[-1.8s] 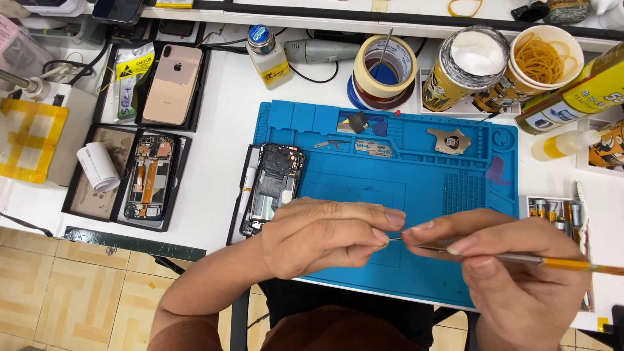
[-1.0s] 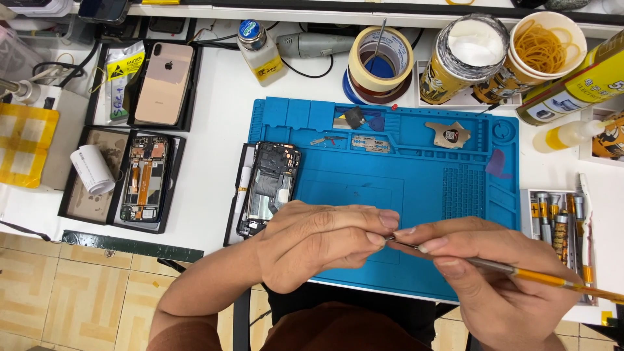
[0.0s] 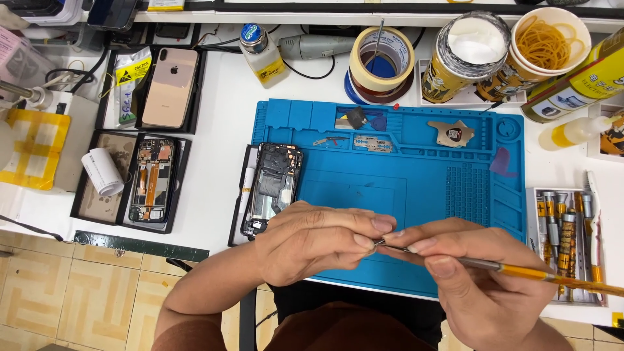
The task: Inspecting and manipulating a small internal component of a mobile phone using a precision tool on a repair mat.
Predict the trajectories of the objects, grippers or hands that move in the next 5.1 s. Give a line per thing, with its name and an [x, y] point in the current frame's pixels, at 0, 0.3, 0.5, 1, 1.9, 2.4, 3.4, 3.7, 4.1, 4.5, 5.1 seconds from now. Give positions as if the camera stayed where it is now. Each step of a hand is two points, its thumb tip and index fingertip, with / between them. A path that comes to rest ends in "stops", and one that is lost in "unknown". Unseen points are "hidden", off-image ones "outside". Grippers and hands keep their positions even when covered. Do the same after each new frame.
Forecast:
scalpel with orange-taped handle: [505, 269] [504, 276] [504, 272] [493, 244] [507, 257] [513, 262] [512, 249] [515, 253] [517, 266] [512, 250] [505, 234]
tiny metal phone component: [378, 243] [380, 242] [381, 239] [379, 237] [383, 242] [389, 240] [389, 244] [390, 243] [392, 239] stops
left hand: [370, 255]/[371, 233] [360, 262]/[371, 237] [365, 260]/[371, 234] [369, 252]/[371, 232] [378, 263]/[376, 234] [378, 255]/[382, 234] [382, 252]/[380, 235] [389, 254]/[383, 233] [388, 251]/[387, 230] stops
right hand: [436, 260]/[427, 246] [433, 259]/[422, 247] [429, 255]/[422, 242] [430, 245]/[421, 232] [442, 250]/[430, 236] [442, 252]/[432, 239] [447, 247]/[426, 240] [447, 247]/[429, 237] [447, 253]/[436, 240] [442, 243]/[427, 235] [446, 238]/[427, 232]

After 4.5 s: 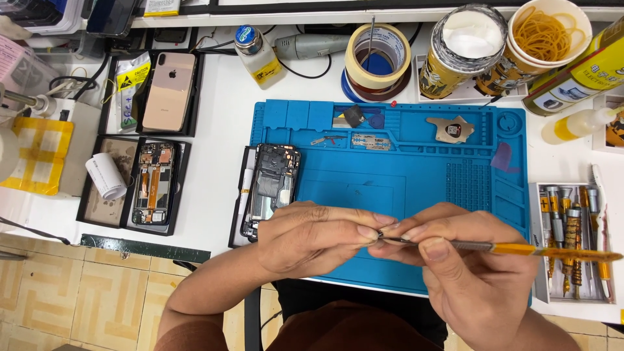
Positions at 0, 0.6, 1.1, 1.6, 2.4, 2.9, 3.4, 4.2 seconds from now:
scalpel with orange-taped handle: [500, 249] [493, 232] [504, 245] [495, 232] [497, 232] [502, 243] [501, 239] [495, 233]
right hand: [430, 242]/[415, 234] [434, 237]/[415, 231] [438, 242]/[419, 231] [434, 236]/[416, 230] [442, 234]/[419, 230] [436, 239]/[417, 228] stops

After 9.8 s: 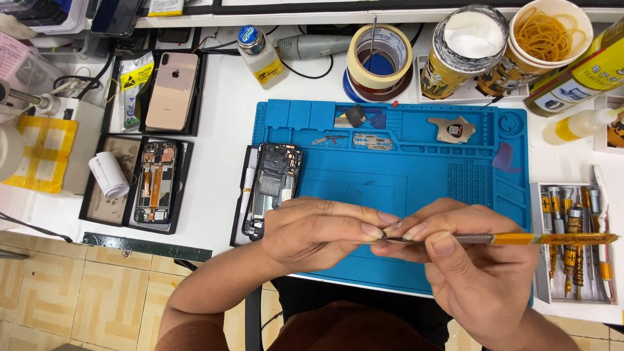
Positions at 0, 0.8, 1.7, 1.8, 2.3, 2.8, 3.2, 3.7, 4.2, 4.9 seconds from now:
scalpel with orange-taped handle: [500, 239] [498, 237] [496, 232] [494, 231] [496, 234] [494, 232] [490, 229] [495, 223] [479, 213] [475, 185]
tiny metal phone component: [384, 235] [384, 235] [384, 232] [384, 232] [384, 233] [383, 233] [383, 232] [384, 235] [387, 218] [398, 211]
left hand: [375, 243]/[375, 225] [378, 248]/[375, 223] [373, 247]/[374, 223] [372, 247]/[374, 223] [373, 247]/[375, 223] [376, 246]/[373, 222] [374, 246]/[373, 224] [372, 245]/[377, 227] [372, 229]/[373, 220] [388, 220]/[391, 208]
right hand: [438, 237]/[413, 231] [436, 235]/[414, 232] [436, 233]/[418, 228] [436, 233]/[417, 227] [434, 234]/[414, 226] [434, 232]/[414, 224] [431, 233]/[411, 227] [452, 226]/[427, 229] [402, 228]/[390, 216] [408, 211]/[400, 207]

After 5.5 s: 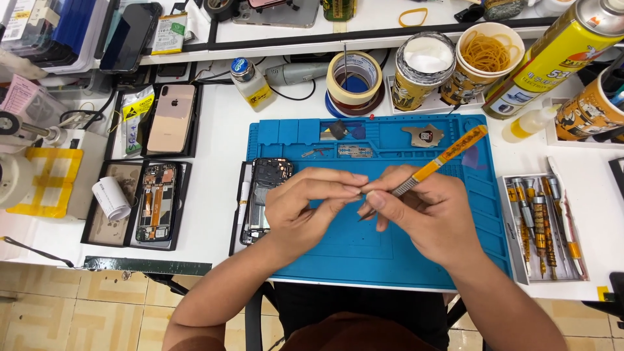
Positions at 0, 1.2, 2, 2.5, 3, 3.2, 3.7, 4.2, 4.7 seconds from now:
scalpel with orange-taped handle: [422, 174] [458, 204] [453, 211] [451, 210] [441, 199] [439, 196] [432, 193] [436, 198] [439, 202]
tiny metal phone component: [362, 193] [353, 209] stops
left hand: [355, 197]/[353, 190] [339, 213]/[345, 206] [341, 216]/[348, 207] [341, 213]/[347, 206] [341, 211]/[346, 205] stops
right hand: [373, 199]/[362, 192] [402, 215]/[395, 200] [393, 217]/[384, 208] [392, 216]/[385, 206] [389, 204]/[381, 200] [390, 203]/[382, 199] [386, 203]/[379, 198] [392, 203]/[381, 199] [395, 202]/[380, 202]

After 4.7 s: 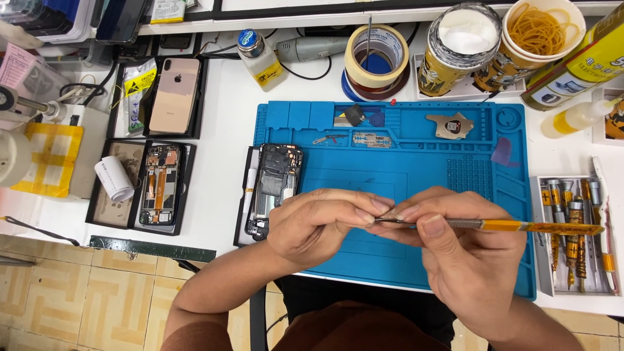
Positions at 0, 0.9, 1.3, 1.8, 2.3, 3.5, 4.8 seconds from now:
scalpel with orange-taped handle: [487, 224] [471, 210] [471, 212] [478, 217] [478, 217] [471, 209] [471, 211]

